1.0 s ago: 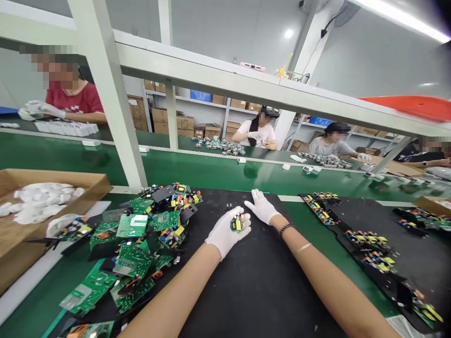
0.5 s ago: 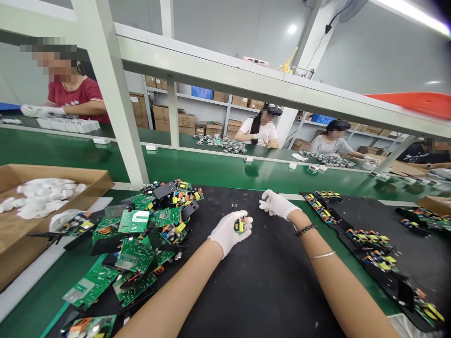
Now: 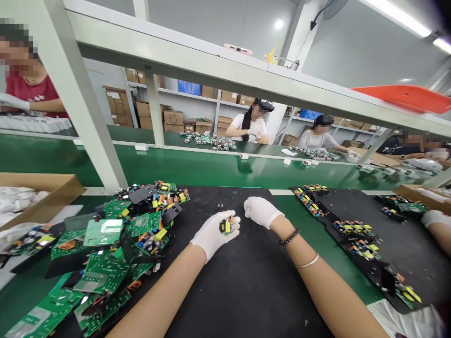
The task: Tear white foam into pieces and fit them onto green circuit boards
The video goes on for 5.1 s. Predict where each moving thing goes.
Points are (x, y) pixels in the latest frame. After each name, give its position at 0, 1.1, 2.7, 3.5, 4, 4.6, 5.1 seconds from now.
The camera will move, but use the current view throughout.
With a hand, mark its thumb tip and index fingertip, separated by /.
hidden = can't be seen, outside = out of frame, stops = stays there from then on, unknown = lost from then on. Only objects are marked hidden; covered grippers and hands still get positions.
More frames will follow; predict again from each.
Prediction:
small green circuit board with yellow transformer: (225, 226) (227, 228) (230, 222) (228, 219) (228, 221) (225, 216) (234, 216)
left hand: (234, 214)/(234, 213) (236, 214)/(238, 213) (228, 203)/(236, 210) (223, 201)/(231, 211) (224, 200)/(233, 213) (225, 202)/(225, 216) (232, 204)/(237, 220)
right hand: (242, 211)/(245, 211) (253, 217)/(250, 217) (238, 214)/(233, 213) (232, 215)/(227, 217) (231, 218)/(226, 221) (238, 207)/(234, 194) (226, 226)/(224, 200)

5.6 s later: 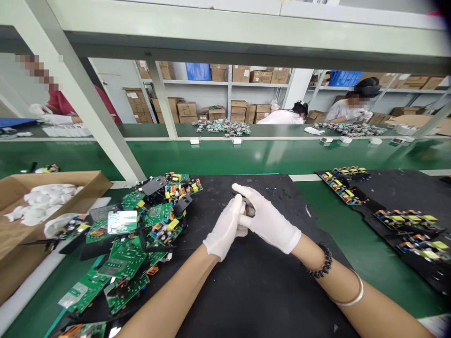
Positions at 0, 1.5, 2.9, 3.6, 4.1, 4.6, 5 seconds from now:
small green circuit board with yellow transformer: (249, 209) (248, 219) (250, 223) (252, 222) (250, 208) (250, 209) (250, 212)
left hand: (244, 193)/(242, 212) (248, 193)/(257, 227) (247, 198)/(262, 229) (258, 211)/(268, 222) (245, 193)/(249, 218) (247, 197)/(244, 218) (261, 215)/(249, 219)
right hand: (239, 216)/(233, 186) (247, 219)/(233, 188) (252, 223)/(233, 190) (253, 198)/(234, 189) (244, 226)/(233, 189) (241, 229)/(234, 189) (242, 229)/(235, 186)

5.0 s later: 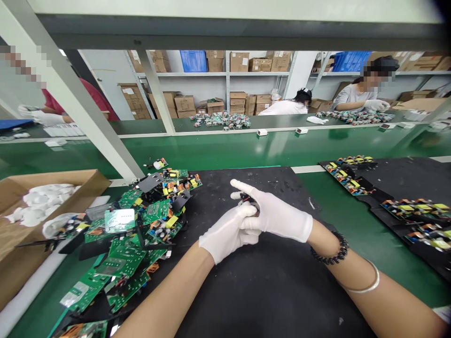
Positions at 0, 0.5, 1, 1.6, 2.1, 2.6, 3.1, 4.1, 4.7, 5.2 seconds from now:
small green circuit board with yellow transformer: (250, 207) (252, 208) (251, 222) (253, 218) (254, 220) (251, 217) (246, 211) (243, 214) (245, 212) (237, 202)
left hand: (262, 210)/(250, 214) (246, 190)/(239, 214) (250, 197)/(266, 227) (243, 189)/(267, 218) (243, 188)/(261, 217) (246, 188)/(259, 211) (237, 186)/(261, 207) (232, 188)/(261, 220) (244, 196)/(251, 212) (234, 182)/(242, 196)
right hand: (242, 225)/(234, 180) (243, 225)/(233, 181) (251, 222)/(232, 189) (247, 210)/(233, 187) (246, 209)/(230, 192) (248, 214)/(230, 192) (251, 183)/(237, 181) (243, 193)/(234, 190) (248, 186)/(238, 187) (237, 213)/(235, 182)

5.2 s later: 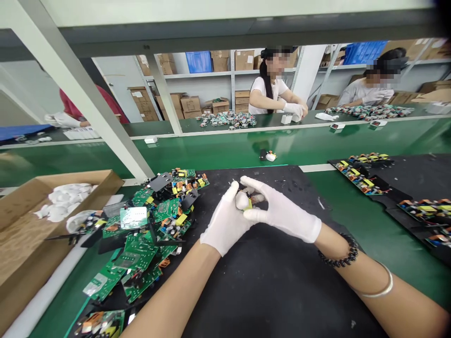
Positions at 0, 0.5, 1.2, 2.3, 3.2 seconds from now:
small green circuit board with yellow transformer: (247, 200) (224, 201) (166, 163) (159, 154) (159, 154)
left hand: (241, 181)/(249, 195) (238, 194)/(249, 194) (246, 193)/(254, 199) (237, 193)/(241, 194) (241, 203)/(251, 203)
right hand: (245, 211)/(243, 180) (245, 209)/(244, 186) (230, 156)/(230, 156) (228, 169)/(237, 155) (223, 170)/(231, 161)

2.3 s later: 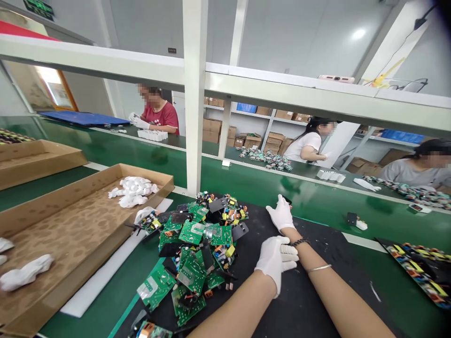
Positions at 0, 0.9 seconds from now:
left hand: (289, 239)/(292, 242) (291, 252)/(301, 256)

